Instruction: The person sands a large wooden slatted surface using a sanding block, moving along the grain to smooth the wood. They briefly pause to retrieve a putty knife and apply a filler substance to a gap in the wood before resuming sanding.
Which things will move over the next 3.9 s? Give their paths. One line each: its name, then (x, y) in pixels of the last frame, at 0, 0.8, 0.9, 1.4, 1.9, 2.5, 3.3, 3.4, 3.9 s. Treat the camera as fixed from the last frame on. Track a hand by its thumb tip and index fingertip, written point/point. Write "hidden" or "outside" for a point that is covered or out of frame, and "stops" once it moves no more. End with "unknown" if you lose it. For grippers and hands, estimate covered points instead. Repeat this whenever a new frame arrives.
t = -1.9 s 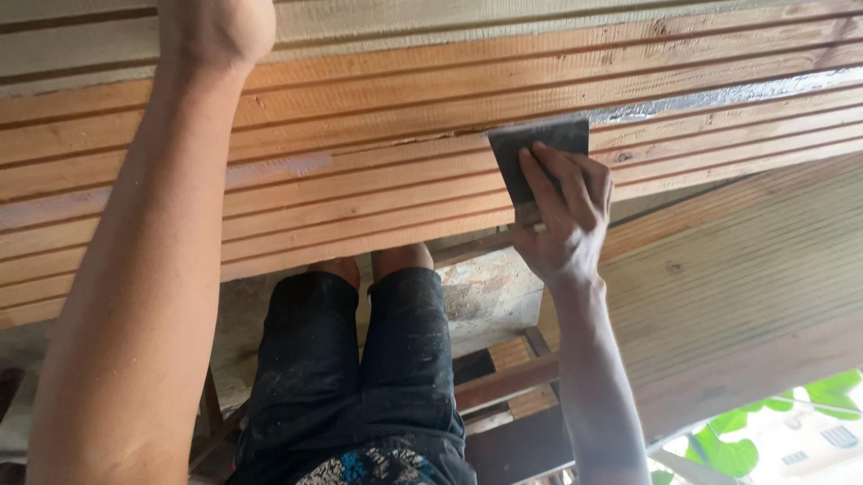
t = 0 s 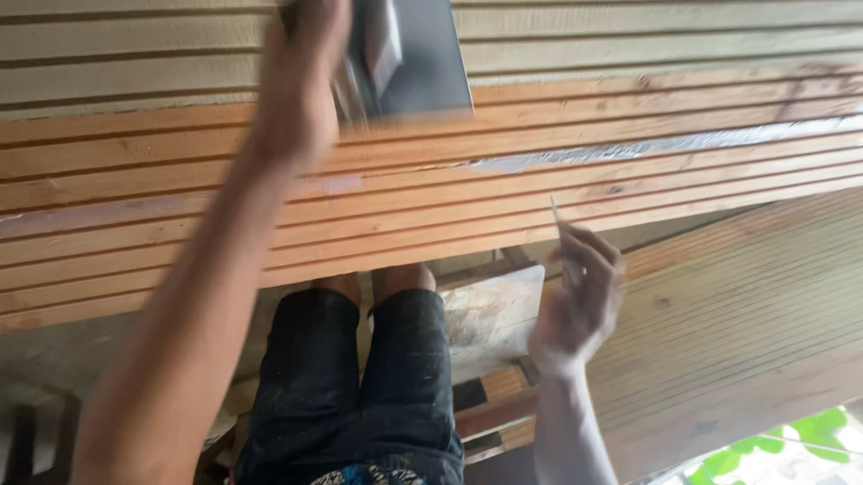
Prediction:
small dark putty scraper: (564, 242) (556, 262) (511, 260) (457, 290) (469, 319) (564, 263) (451, 295) (497, 305) (566, 276)
wide blue-grey steel putty scraper: (398, 57) (466, 251) (463, 248) (423, 238) (343, 188) (425, 241) (351, 165) (336, 161) (433, 238)
left hand: (333, 8)/(340, 5) (473, 246)/(493, 210) (470, 239)/(476, 201) (434, 238)/(421, 253) (324, 166)/(351, 197) (411, 224)/(414, 256) (334, 124)/(348, 183) (313, 136)/(361, 155) (398, 228)/(440, 226)
right hand: (526, 289)/(560, 244) (526, 275)/(528, 259) (494, 278)/(481, 261) (451, 308)/(416, 289) (468, 338)/(444, 310) (539, 275)/(526, 250) (451, 329)/(421, 310) (486, 367)/(468, 336) (625, 283)/(615, 264)

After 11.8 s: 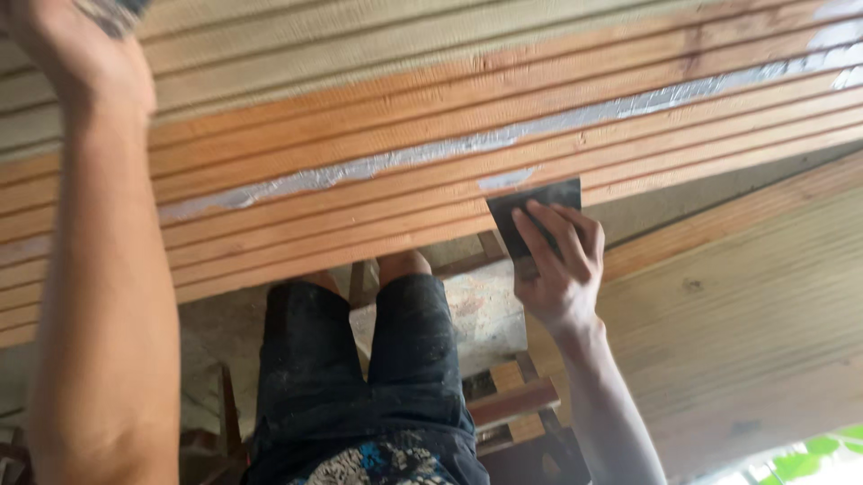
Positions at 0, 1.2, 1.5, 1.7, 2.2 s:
small dark putty scraper: (533, 218) (542, 213) (747, 182) (843, 106) outside
wide blue-grey steel putty scraper: (115, 11) (434, 110) outside outside outside
left hand: outside/(76, 22) (411, 74)/(394, 143) outside outside outside
right hand: (529, 249)/(520, 213) (533, 252)/(520, 222) (721, 193)/(747, 156) (821, 136)/(839, 82) (849, 35)/outside

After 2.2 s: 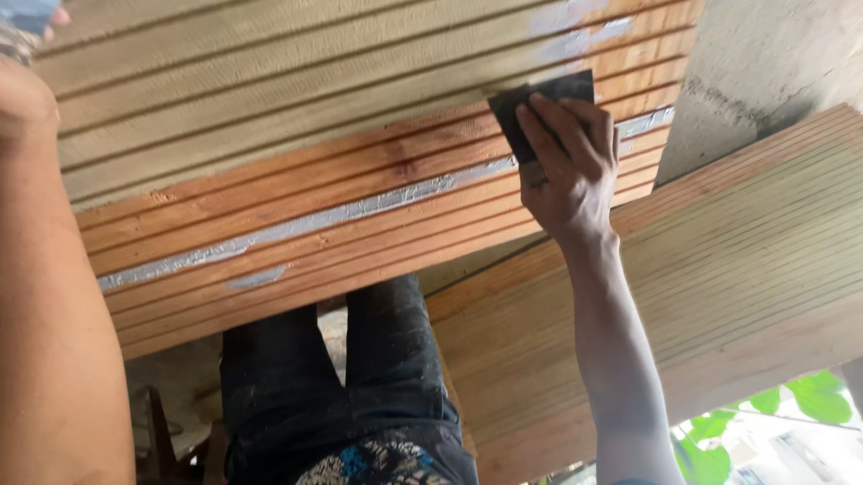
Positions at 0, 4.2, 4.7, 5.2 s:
small dark putty scraper: (542, 119) (195, 232) (156, 233) (119, 286)
right hand: (533, 144)/(525, 108) (198, 243)/(160, 217) (181, 257)/(127, 231) (139, 311)/(97, 285)

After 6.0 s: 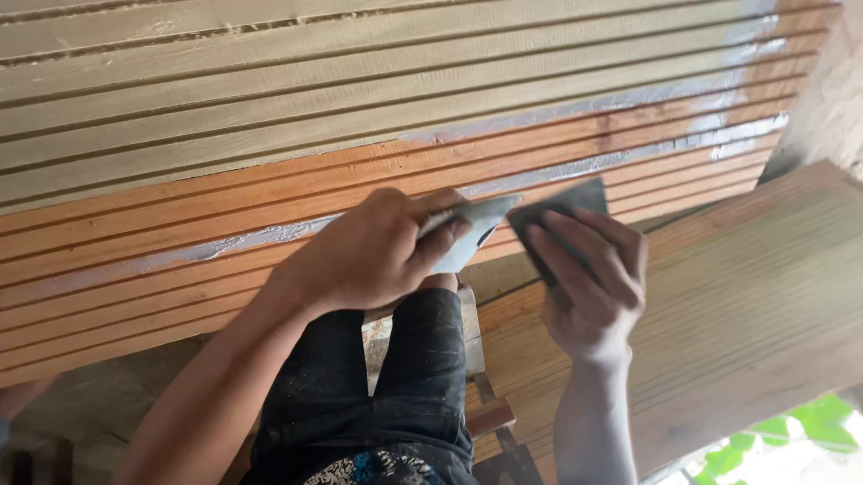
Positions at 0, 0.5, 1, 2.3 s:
small dark putty scraper: (560, 226) (517, 227) (502, 55) (405, 101)
wide blue-grey steel putty scraper: (467, 229) (210, 70) hidden hidden
left hand: (459, 225)/(466, 219) (134, 39)/(164, 84) unknown
right hand: (545, 252)/(532, 228) (539, 238)/(523, 209) (526, 57)/(493, 39) (431, 99)/(439, 127)

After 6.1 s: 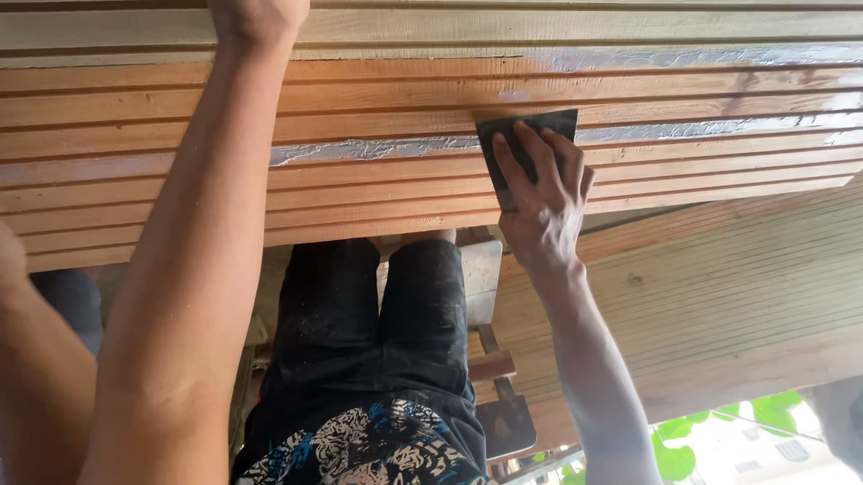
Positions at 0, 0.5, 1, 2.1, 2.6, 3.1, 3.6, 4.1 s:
small dark putty scraper: (526, 151) (674, 282) (805, 213) (824, 115) (847, 123) (578, 120) (551, 64) (514, 20)
wide blue-grey steel putty scraper: hidden (548, 218) (758, 202) outside outside outside outside outside
right hand: (519, 178)/(504, 141) (666, 327)/(689, 285) (773, 251)/(796, 213) (796, 136)/(809, 100) (816, 150)/(834, 111) (557, 157)/(562, 105) (539, 109)/(516, 46) (511, 76)/outside

